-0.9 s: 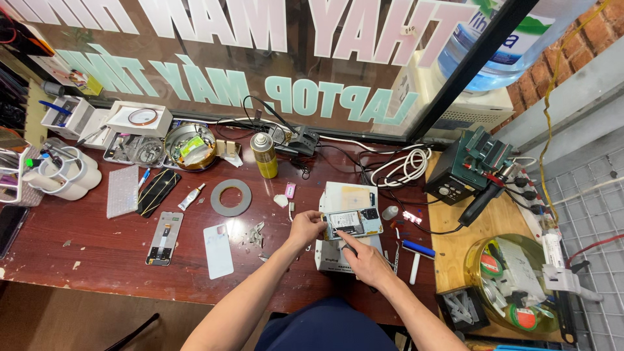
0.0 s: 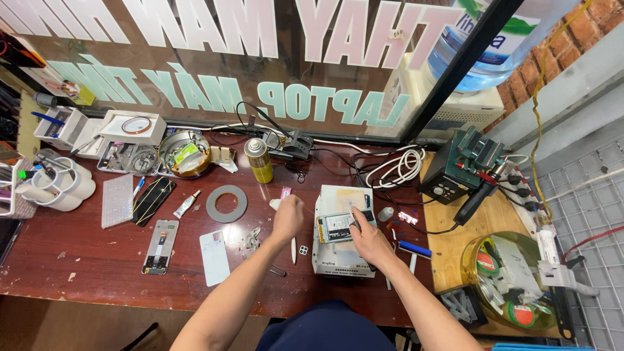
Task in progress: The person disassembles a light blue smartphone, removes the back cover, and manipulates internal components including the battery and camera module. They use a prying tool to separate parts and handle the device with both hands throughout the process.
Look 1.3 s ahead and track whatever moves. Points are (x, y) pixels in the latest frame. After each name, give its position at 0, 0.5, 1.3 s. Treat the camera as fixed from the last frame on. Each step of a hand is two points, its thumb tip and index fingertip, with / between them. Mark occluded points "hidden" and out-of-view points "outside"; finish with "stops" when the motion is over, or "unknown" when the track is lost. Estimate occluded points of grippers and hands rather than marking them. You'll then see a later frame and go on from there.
left hand: (300, 202)/(299, 205) (323, 218)/(322, 215) (300, 233)/(299, 221)

